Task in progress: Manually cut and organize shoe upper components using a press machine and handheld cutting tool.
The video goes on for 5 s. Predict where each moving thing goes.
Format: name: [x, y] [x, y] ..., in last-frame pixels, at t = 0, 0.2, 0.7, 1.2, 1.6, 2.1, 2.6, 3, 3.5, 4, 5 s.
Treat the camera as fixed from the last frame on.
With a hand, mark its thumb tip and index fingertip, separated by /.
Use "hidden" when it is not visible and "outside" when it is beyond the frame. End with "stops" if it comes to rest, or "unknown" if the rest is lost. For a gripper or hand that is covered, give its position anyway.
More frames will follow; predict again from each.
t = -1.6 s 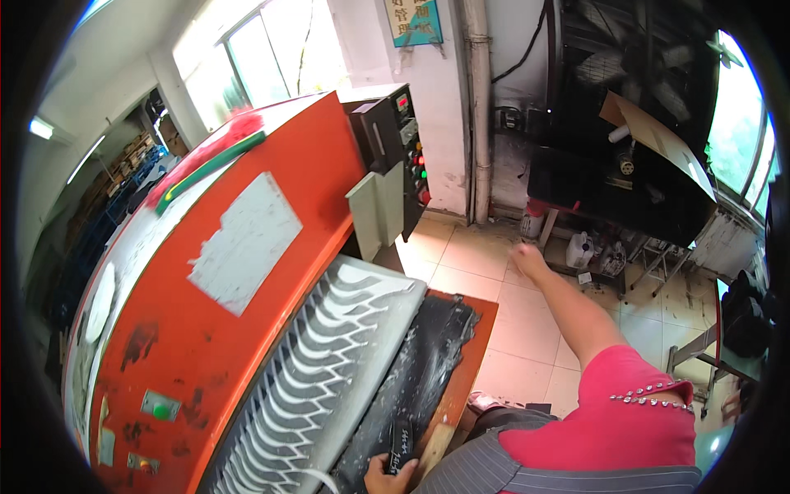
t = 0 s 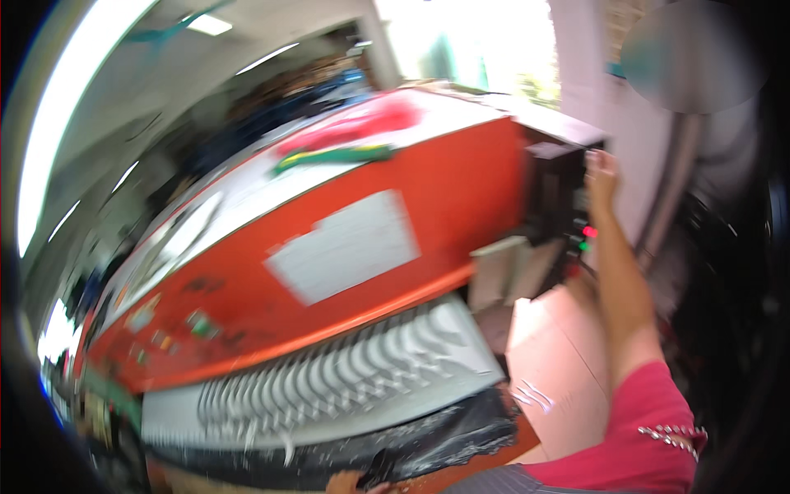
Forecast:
black curved metal cutting die: [377, 469] [374, 441] [216, 254] [206, 176] [210, 182] [310, 200] [225, 418] [218, 409] [217, 410] [208, 409] [223, 419]
left hand: [384, 483]/[362, 477] [367, 464]/[348, 454] [164, 282]/[149, 264] [201, 236]/[196, 226] [209, 229]/[194, 216] [196, 317]/[186, 307] [203, 410]/[200, 398] [200, 414]/[198, 400] unknown
right hand: [589, 154]/[586, 155] [460, 268]/[443, 237] [200, 316]/[210, 282] [190, 198]/[209, 182] [198, 198]/[217, 186] [289, 240]/[297, 217] [210, 438]/[210, 422] [213, 435]/[207, 416] [213, 437]/[206, 420] [209, 436]/[204, 418] [193, 416]/[195, 401]

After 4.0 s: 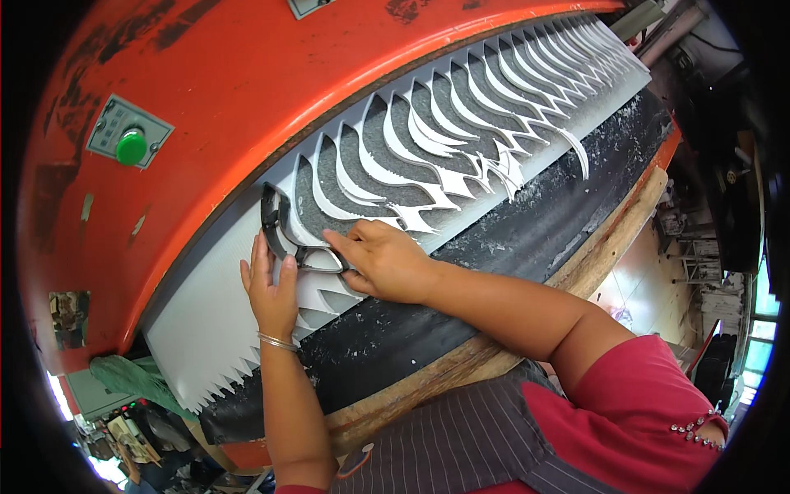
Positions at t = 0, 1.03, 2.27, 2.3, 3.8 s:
black curved metal cutting die: [288, 237] [325, 237] [325, 237] [325, 237] [426, 209]
left hand: [291, 259]/[267, 231] [261, 292]/[260, 281] [415, 411]/[409, 410] [420, 415]/[414, 414] [338, 310]/[339, 302]
right hand: [352, 272]/[331, 233] [413, 178]/[436, 108] [437, 406]/[426, 389] [437, 408]/[429, 386] [428, 317]/[432, 284]

